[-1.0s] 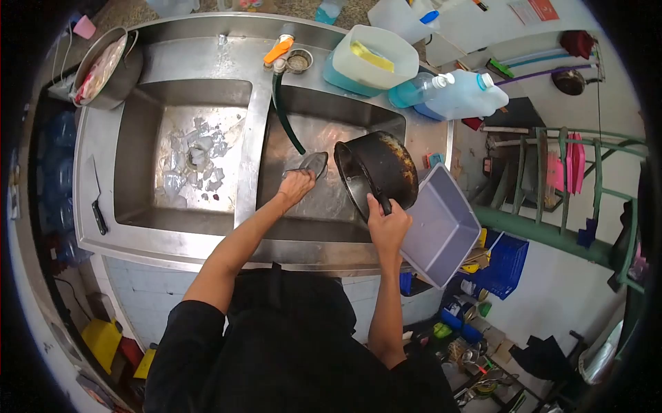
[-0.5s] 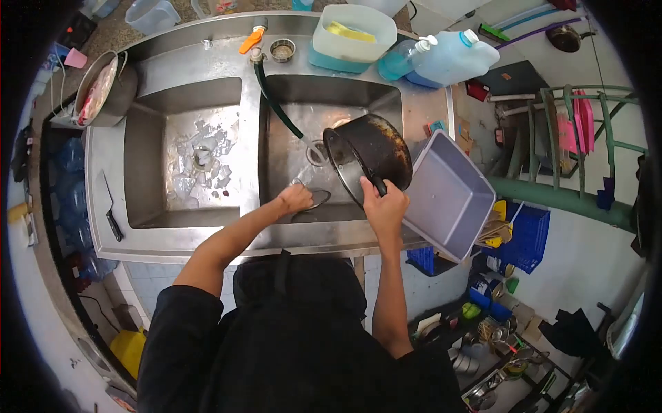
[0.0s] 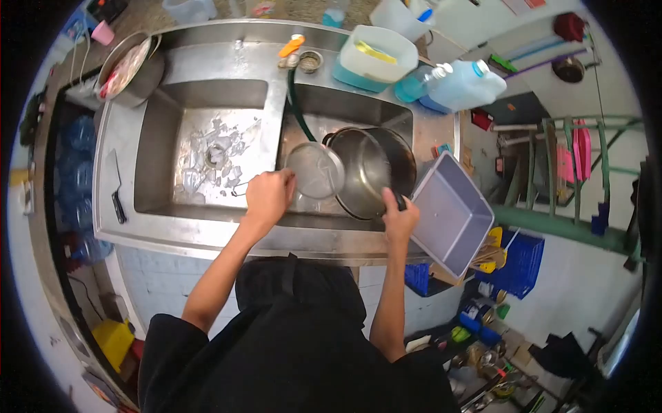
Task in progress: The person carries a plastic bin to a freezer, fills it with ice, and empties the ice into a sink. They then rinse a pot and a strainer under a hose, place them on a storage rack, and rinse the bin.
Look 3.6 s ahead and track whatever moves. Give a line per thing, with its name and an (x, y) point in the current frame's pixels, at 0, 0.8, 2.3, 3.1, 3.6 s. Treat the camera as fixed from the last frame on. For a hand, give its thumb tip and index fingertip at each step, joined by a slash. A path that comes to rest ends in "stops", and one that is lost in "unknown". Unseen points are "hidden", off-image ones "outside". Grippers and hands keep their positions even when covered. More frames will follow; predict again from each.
black metal pot: (370, 171) (351, 159) outside stops
metal mesh strainer: (313, 171) (343, 174) hidden hidden hidden
left hand: (287, 181)/(285, 179) (338, 212)/(335, 199) (302, 47)/(293, 35) (308, 45)/(290, 52) (307, 38)/(287, 44)
right hand: (385, 189)/(388, 203) (416, 191)/(394, 186) outside (331, 172)/(323, 174) (317, 149)/(313, 152)

